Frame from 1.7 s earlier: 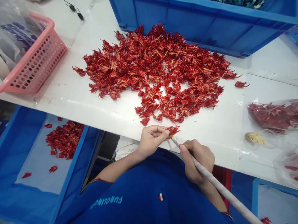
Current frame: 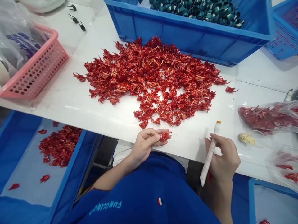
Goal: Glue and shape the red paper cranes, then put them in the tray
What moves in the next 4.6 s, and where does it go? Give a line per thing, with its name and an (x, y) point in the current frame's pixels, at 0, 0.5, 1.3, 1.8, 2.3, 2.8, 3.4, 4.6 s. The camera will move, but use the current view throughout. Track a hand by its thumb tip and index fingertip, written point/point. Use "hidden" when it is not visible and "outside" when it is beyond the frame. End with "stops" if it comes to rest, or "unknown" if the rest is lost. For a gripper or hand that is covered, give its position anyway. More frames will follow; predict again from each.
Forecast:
white-handled glue brush: (210, 154) (203, 132) (203, 132) (203, 132) (203, 132) (203, 132) (203, 132) (239, 162)
red paper crane piece: (165, 136) (158, 137) (160, 141) (158, 142) (165, 143) (159, 145) (156, 143) (160, 140)
red paper crane piece: hidden hidden (175, 139) (172, 139) (171, 144) (164, 146) (161, 145) (165, 142)
left hand: (165, 135)/(157, 140) (159, 134)/(163, 130) (174, 140)/(169, 145) (170, 142)/(165, 146) (166, 145)/(165, 147) (155, 145)/(157, 147) (152, 143)/(154, 145) (158, 139)/(158, 143)
right hand: (206, 140)/(208, 135) (187, 129)/(182, 119) (179, 138)/(177, 141) (171, 145)/(173, 144) (167, 151)/(177, 148) (160, 150)/(175, 147) (156, 149)/(166, 138) (239, 160)/(224, 152)

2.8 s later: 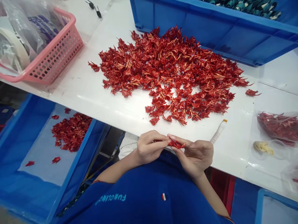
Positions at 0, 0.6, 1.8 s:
white-handled glue brush: (217, 134) (217, 134) (262, 173)
right hand: (173, 148)/(191, 148) (168, 147)/(182, 138) (264, 170)/(244, 160)

